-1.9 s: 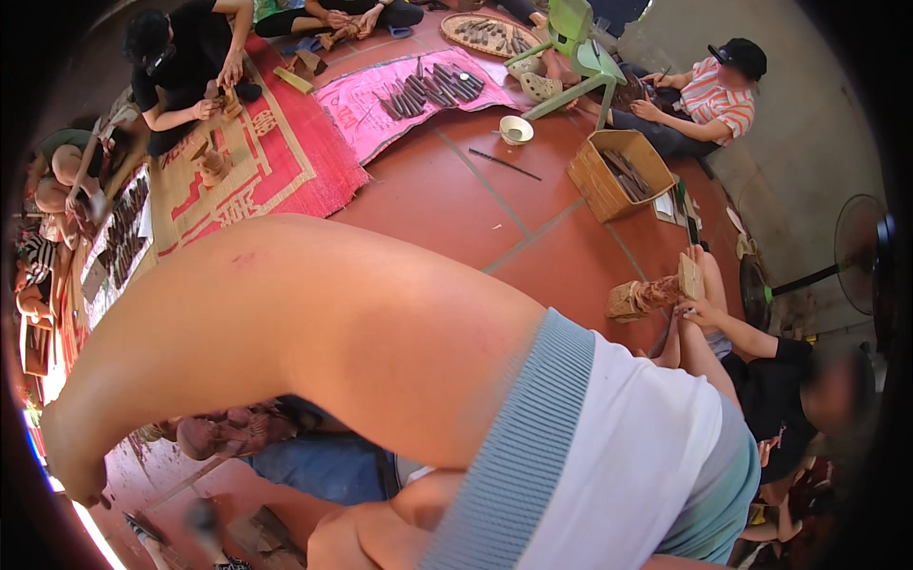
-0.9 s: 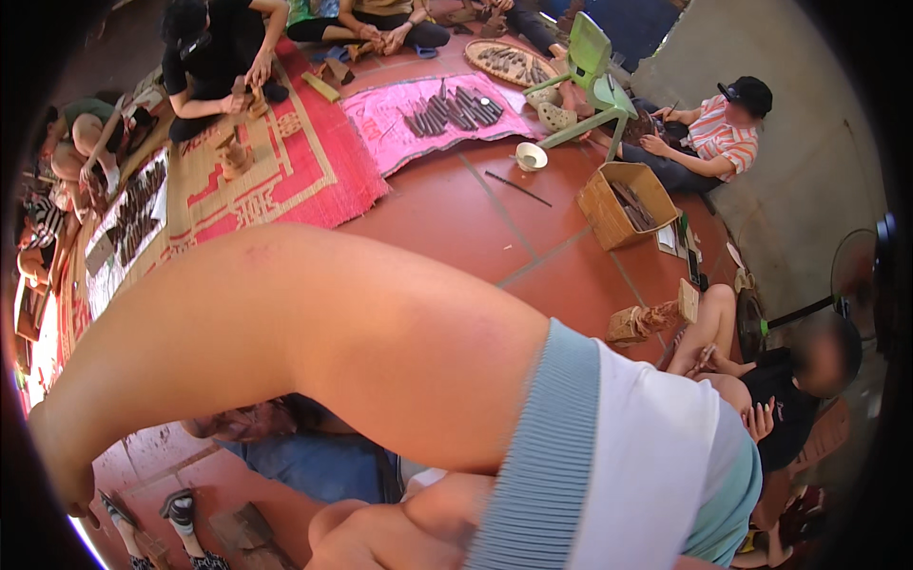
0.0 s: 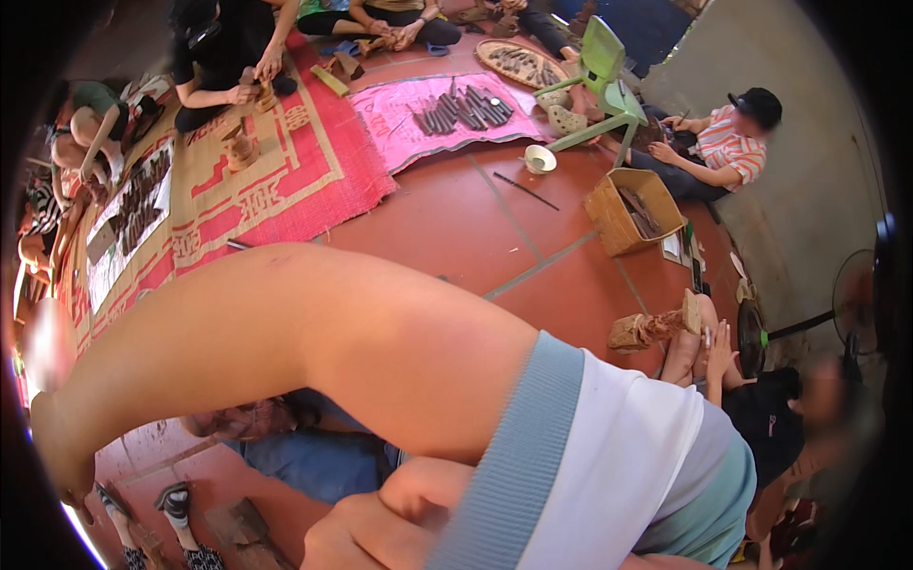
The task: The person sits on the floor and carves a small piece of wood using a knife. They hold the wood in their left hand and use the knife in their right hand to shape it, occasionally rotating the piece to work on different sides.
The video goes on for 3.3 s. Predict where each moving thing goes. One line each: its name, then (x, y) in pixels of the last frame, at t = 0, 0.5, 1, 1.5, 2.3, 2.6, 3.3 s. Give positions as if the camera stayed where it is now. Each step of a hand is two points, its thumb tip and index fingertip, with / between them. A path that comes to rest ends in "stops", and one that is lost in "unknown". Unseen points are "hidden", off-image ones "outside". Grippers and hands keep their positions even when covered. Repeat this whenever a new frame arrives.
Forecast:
reddish-brown carved wooden figurine: (242, 420) (242, 420) (214, 411) (217, 411) (214, 418) (218, 415) (207, 425)
slim flat brown carving tool: hidden (179, 348) (208, 433) (239, 359) (175, 404) (217, 400) (171, 420)
left hand: (295, 520)/(407, 484) (247, 487)/(251, 449) (229, 403)/(187, 404) (213, 421)/(183, 405) (181, 444)/(188, 408) (181, 441)/(193, 405) (179, 448)/(192, 413)

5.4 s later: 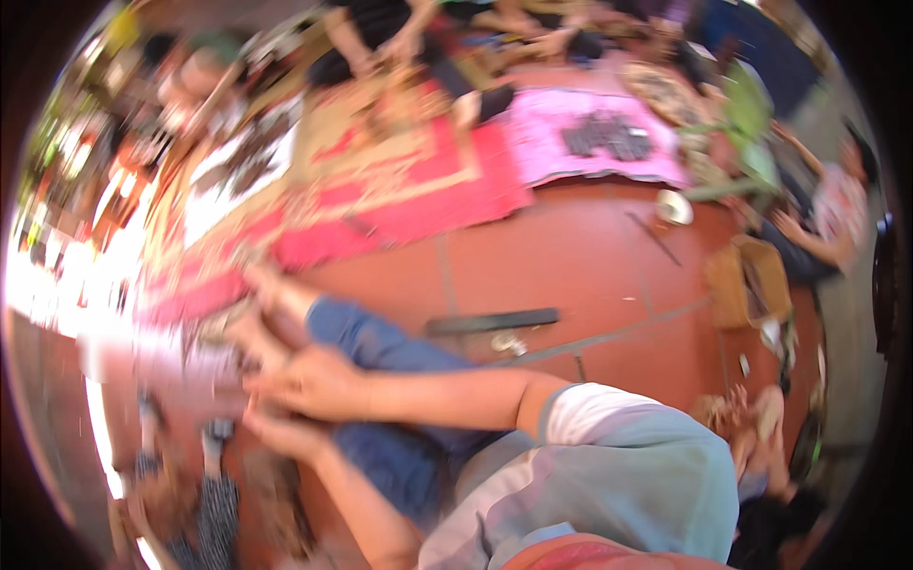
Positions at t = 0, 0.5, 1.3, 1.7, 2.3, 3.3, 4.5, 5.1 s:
reddish-brown carved wooden figurine: hidden (274, 393) (305, 393) (309, 390) (300, 393) (292, 393) (295, 389) (302, 392)
slim flat brown carving tool: hidden (236, 388) (305, 389) (339, 400) (286, 369) (242, 367) (266, 372) (258, 372)
left hand: (252, 407)/(258, 379) (243, 405)/(259, 375) (248, 407)/(269, 372) (246, 406)/(266, 369) (251, 409)/(266, 373) (239, 413)/(257, 364) (254, 403)/(248, 384) (304, 385)/(261, 386)
right hand: (276, 397)/(262, 386) (278, 394)/(264, 383) (336, 397)/(320, 384) (366, 406)/(348, 396) (318, 382)/(302, 366) (287, 378)/(270, 365) (294, 366)/(278, 366) (289, 366)/(281, 366)

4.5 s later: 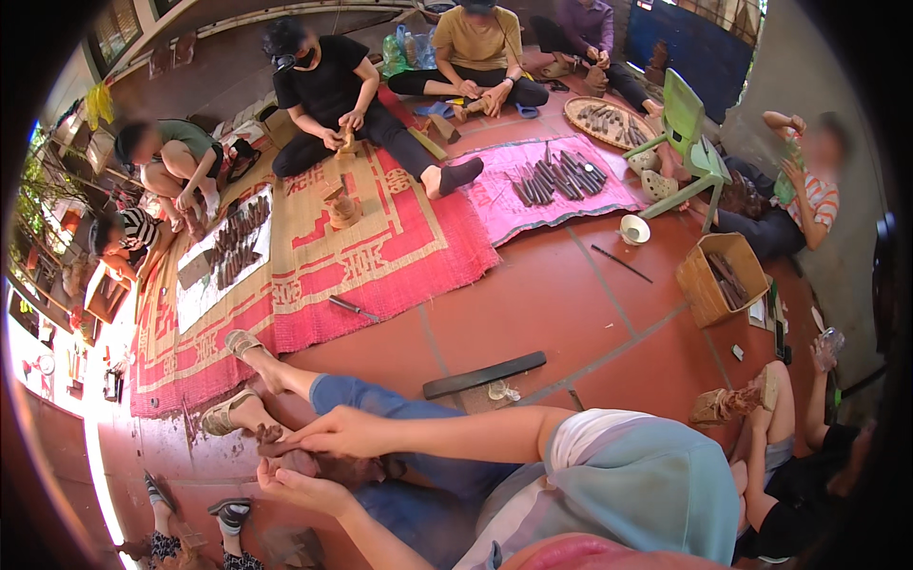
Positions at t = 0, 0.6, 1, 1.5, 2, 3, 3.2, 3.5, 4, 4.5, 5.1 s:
reddish-brown carved wooden figurine: (307, 462) (313, 464) (318, 467) (310, 474) (310, 471) (306, 480) (306, 478) (307, 478) (309, 473) stops
slim flat brown carving tool: (278, 447) (271, 448) (269, 450) (297, 456) (280, 455) (280, 460) (288, 460) (288, 460) (302, 477) (297, 473) (314, 471)
left hand: (271, 476)/(262, 461) (314, 457)/(275, 462) (336, 463)/(293, 457) (346, 473)/(311, 452) (348, 479)/(299, 448) (343, 476)/(311, 461) (345, 476)/(314, 461) (348, 474)/(313, 459) (344, 473)/(297, 451) (348, 468)/(297, 444) (347, 474)/(308, 452)
right hand: (304, 440)/(288, 442) (298, 441)/(291, 442) (296, 445)/(292, 449) (314, 454)/(307, 454) (318, 464)/(305, 460) (324, 468)/(311, 465) (325, 465)/(314, 463) (322, 463)/(314, 463) (332, 476)/(317, 469) (329, 471)/(315, 459) (339, 470)/(324, 462)

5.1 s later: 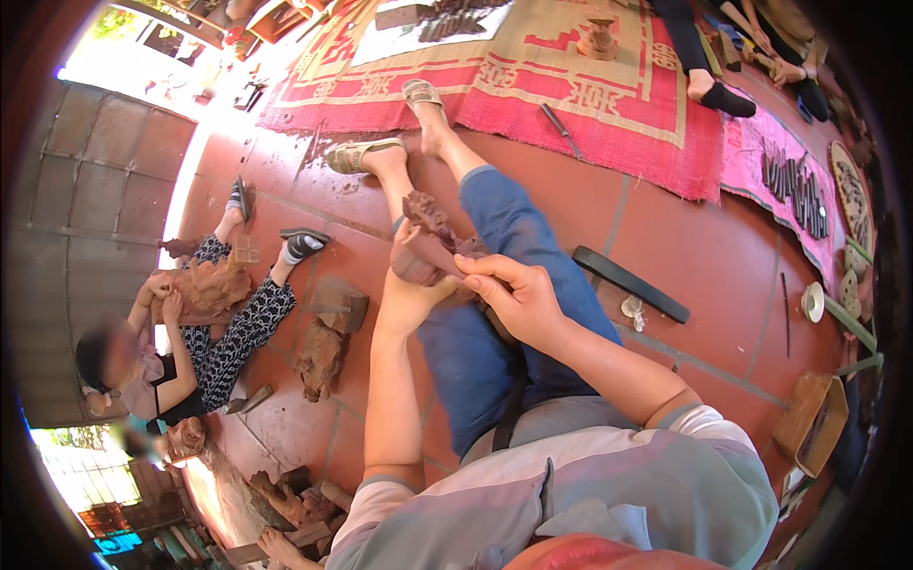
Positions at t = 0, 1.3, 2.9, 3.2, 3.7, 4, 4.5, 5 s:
reddish-brown carved wooden figurine: (428, 251) (435, 258) (446, 265) (456, 262) (450, 260) stops
slim flat brown carving tool: (437, 255) (445, 243) (479, 274) (481, 264) (462, 263) (462, 289) (534, 251) (491, 273)
left hand: (462, 277)/(437, 230) (385, 263)/(400, 241) (381, 236)/(407, 234) (394, 232)/(423, 233) (393, 225)/(417, 231) (400, 226)/(425, 233) (404, 223)/(432, 229) (397, 220)/(426, 226)
right hand: (465, 271)/(455, 253) (474, 265)/(464, 244) (504, 287)/(511, 277) (521, 272)/(519, 269) (499, 246)/(490, 235) (504, 256)/(496, 245) (551, 251)/(551, 243) (524, 260)/(520, 248)

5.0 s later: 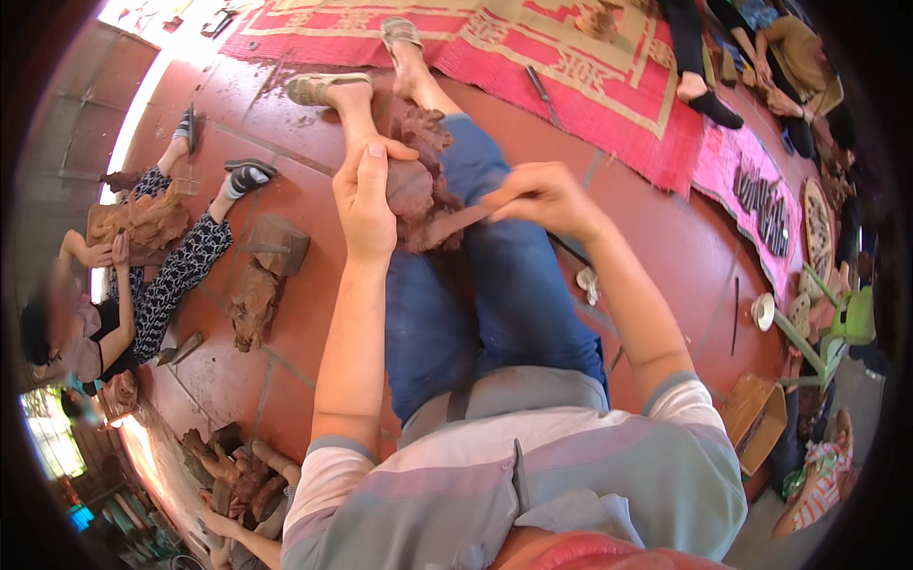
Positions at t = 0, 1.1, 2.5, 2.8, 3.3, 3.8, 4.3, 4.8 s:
reddish-brown carved wooden figurine: (421, 195) (425, 195) (414, 203) (434, 208) (401, 197) (395, 191) (414, 194) (417, 198)
slim flat brown carving tool: (459, 221) (495, 205) (455, 239) (523, 193) (427, 206) (420, 183) (435, 194) (444, 200)
left hand: (371, 143)/(402, 155) (372, 140)/(404, 154) (354, 144)/(380, 155) (415, 187)/(402, 155) (377, 165)/(362, 151) (385, 158)/(371, 145) (388, 146)/(394, 146) (390, 149)/(401, 150)
right hand: (499, 212)/(496, 199) (513, 210)/(512, 201) (478, 238)/(479, 229) (535, 224)/(531, 215) (444, 237)/(438, 211) (442, 218)/(440, 197) (453, 230)/(454, 209) (462, 230)/(460, 214)

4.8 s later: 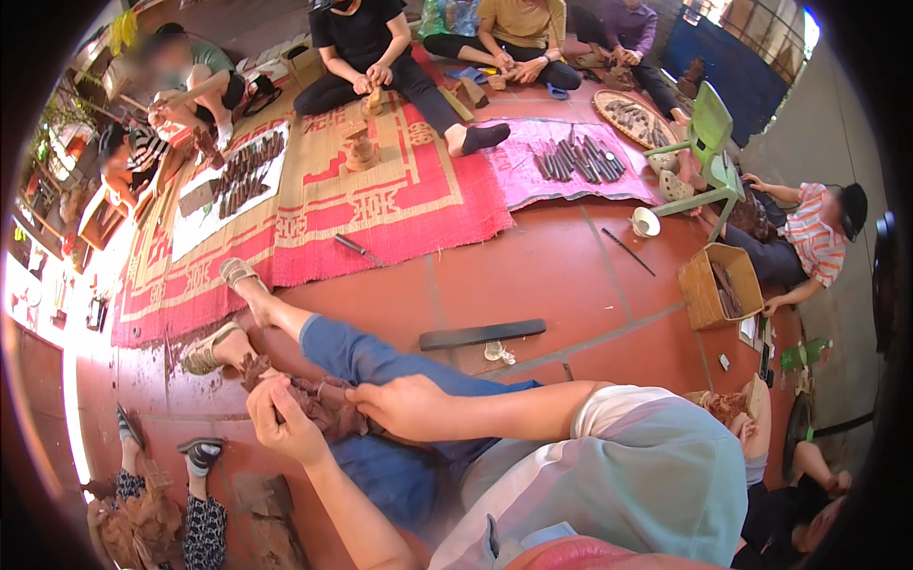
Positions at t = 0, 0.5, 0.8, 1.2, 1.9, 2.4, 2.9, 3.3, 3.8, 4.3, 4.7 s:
reddish-brown carved wooden figurine: (314, 405) (307, 404) (306, 403) (306, 404) (315, 402) (311, 407) (308, 389) (305, 384) (293, 374) (299, 379) (286, 385)
slim flat brown carving tool: (335, 392) (342, 392) (335, 395) (322, 387) (366, 400) (403, 401) (259, 373) (260, 369) (279, 381) (263, 348) (269, 350)
left hand: (275, 385)/(283, 380) (255, 399)/(278, 382) (253, 405)/(279, 386) (251, 404)/(277, 387) (254, 394)/(279, 377) (266, 394)/(270, 372) (333, 392)/(266, 382) (338, 376)/(280, 362) (294, 390)/(268, 364) (280, 393)/(269, 367) (270, 407)/(270, 374)
right hand: (360, 402)/(353, 393) (369, 401)/(359, 391) (375, 408)/(360, 401) (361, 395)/(344, 384) (399, 406)/(385, 402) (418, 388)/(406, 380) (301, 376)/(287, 366) (301, 380)/(290, 372) (304, 381)/(292, 370) (299, 369)/(285, 350) (291, 381)/(283, 369)

